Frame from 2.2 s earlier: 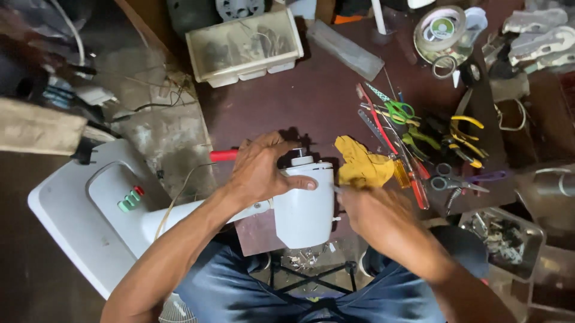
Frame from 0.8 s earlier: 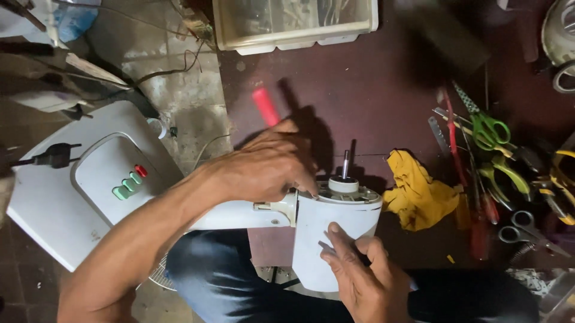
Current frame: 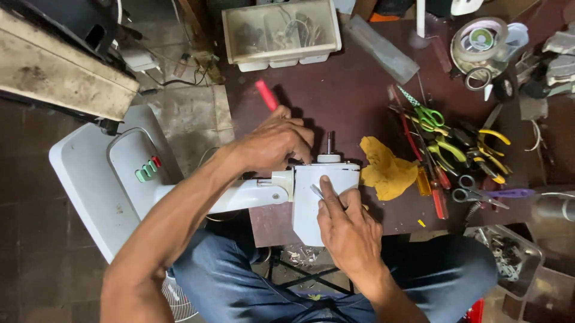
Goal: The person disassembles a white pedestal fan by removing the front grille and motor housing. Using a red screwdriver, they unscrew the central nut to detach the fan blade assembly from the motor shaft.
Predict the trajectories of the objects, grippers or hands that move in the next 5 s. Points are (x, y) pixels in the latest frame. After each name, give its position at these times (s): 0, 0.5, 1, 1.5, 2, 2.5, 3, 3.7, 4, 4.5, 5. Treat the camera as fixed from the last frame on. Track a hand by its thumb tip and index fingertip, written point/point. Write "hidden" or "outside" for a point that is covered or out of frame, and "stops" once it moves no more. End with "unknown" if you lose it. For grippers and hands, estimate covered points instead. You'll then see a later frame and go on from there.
white pedestal fan: (184, 197) (187, 195) (189, 193) (186, 196) (189, 198) (190, 195) (192, 180) (216, 167) stops
white plastic motor cover: (322, 205) (320, 204) (320, 204) (328, 222) (334, 216) (351, 262) (409, 251) (386, 249) (360, 259) (199, 276) (164, 224)
screwdriver with slim bright red handle: (270, 98) (240, 148) (244, 136) (246, 139) (213, 181) (209, 190) (217, 178) (235, 191) (296, 231) (385, 289) (336, 271)
small screwdriver with translucent red handle: (322, 196) (321, 193) (320, 180) (339, 203) (358, 228) (403, 255) (447, 282) (419, 280) (407, 280) (388, 279) (328, 262)
left hand: (283, 155)/(307, 167) (300, 172)/(310, 161) (287, 164)/(310, 164) (297, 169)/(296, 177) (304, 196)/(289, 154) (287, 206)/(260, 190) (291, 197)/(269, 181) (310, 217)/(294, 182) (349, 303)/(334, 217) (232, 298)/(210, 239) (173, 220)/(154, 230)
right hand: (322, 207)/(324, 179) (324, 210)/(324, 177) (330, 210)/(327, 178) (319, 174)/(318, 176) (318, 245)/(384, 197) (350, 304)/(383, 245) (428, 296)/(429, 246) (357, 276)/(408, 241) (341, 266)/(401, 250) (347, 274)/(382, 247) (319, 270)/(320, 251)

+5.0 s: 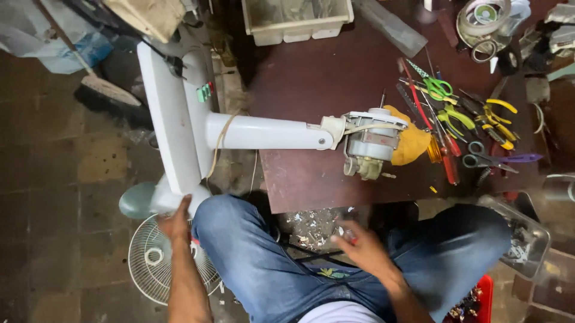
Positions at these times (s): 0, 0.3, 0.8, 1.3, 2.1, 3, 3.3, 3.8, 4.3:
white pedestal fan: (236, 132) (236, 132) (236, 132) (236, 132) (236, 132) (236, 130) (237, 130) (243, 121) (245, 122)
white plastic motor cover: (180, 199) (208, 184) (173, 240) hidden hidden hidden hidden hidden hidden
screwdriver with slim bright red handle: (350, 240) hidden hidden hidden (487, 128) (439, 133) stops
small screwdriver with translucent red handle: (342, 231) (327, 232) (371, 194) (431, 143) (451, 121) (429, 113) stops
large red-handled screwdriver: (447, 160) (447, 160) (447, 160) hidden hidden (464, 151) (526, 138) (520, 124) (508, 95)
left hand: (189, 195)/(169, 206) (214, 189)/(204, 207) (176, 240)/(190, 259) (188, 224)/(180, 218) (328, 115)/(331, 126) (318, 153)/(309, 129) (326, 151)/(308, 131) (312, 142)/(320, 123) (316, 137)/(323, 126)
right hand: (333, 239)/(333, 223) (325, 240)/(326, 229) (325, 235)/(318, 240) (425, 146)/(428, 136) (472, 133)/(474, 122) (453, 154)/(462, 144) (522, 136)/(527, 133) (555, 119)/(539, 117) (507, 86)/(546, 44)

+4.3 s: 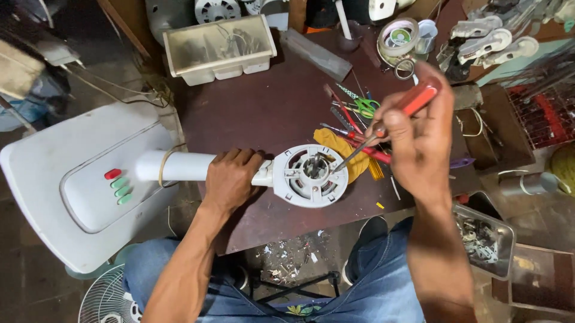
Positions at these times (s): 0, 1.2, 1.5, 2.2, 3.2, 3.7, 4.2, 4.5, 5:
large red-handled screwdriver: (394, 118) (366, 132) (340, 146) (355, 113) (346, 128) (356, 126) (349, 129) (337, 131) (347, 125)
left hand: (254, 172)/(258, 160) (249, 166)/(258, 159) (253, 166)/(259, 159) (277, 179)/(259, 164) (281, 187)/(255, 166) (260, 172)/(258, 165) (261, 175)/(256, 169) (258, 173)/(256, 168) (266, 176)/(255, 168)
right hand: (391, 110)/(415, 69) (347, 137)/(390, 77) (322, 153)/(341, 158) (348, 115)/(357, 102) (354, 128)/(358, 76) (334, 150)/(343, 142) (338, 152)/(336, 146) (323, 160)/(331, 151) (329, 166)/(328, 150)

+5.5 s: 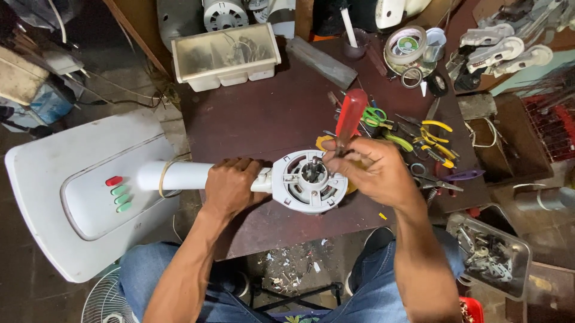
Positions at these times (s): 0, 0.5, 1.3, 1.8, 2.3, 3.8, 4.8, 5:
large red-handled screwdriver: (345, 133) (340, 131) (348, 125) (350, 133) (368, 117) (327, 164) stops
right hand: (330, 167)/(325, 152) (322, 174)/(322, 150) (336, 162)/(328, 151) (334, 168)/(326, 155) (345, 154)/(338, 133) (334, 184)/(334, 178) (337, 172)/(327, 163) (336, 180)/(326, 170)

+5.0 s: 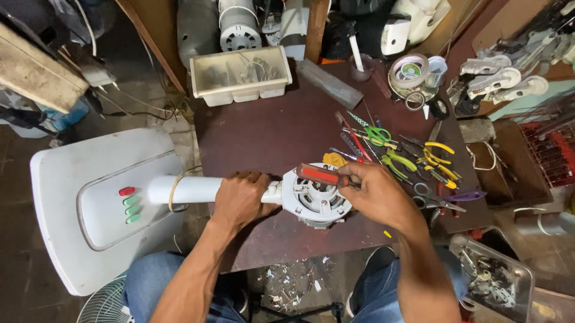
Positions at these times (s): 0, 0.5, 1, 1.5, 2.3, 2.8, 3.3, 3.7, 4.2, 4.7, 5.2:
large red-handled screwdriver: (334, 179) (357, 125) (292, 101) (353, 89) (355, 171) (346, 165) (341, 165) (335, 168) (339, 163) stops
right hand: (345, 195)/(335, 184) (341, 145)/(340, 141) (287, 115)/(286, 113) (360, 88)/(340, 86) (381, 168)/(335, 182) (342, 172)/(325, 163) (325, 166)/(340, 146) (317, 166)/(322, 162) (324, 156)/(321, 169) (323, 172)/(319, 140) (327, 176)/(326, 151)

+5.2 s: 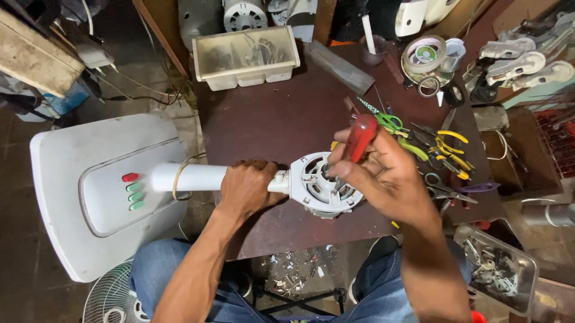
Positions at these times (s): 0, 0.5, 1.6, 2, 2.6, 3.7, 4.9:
large red-handled screwdriver: (354, 153) (347, 146) (351, 152) (351, 149) (360, 152) (350, 150) (341, 181)
right hand: (339, 167)/(338, 140) (341, 162)/(341, 141) (337, 181)/(331, 155) (332, 179)/(333, 157) (338, 178)/(335, 169) (335, 186)/(331, 165) (330, 186)/(345, 188)

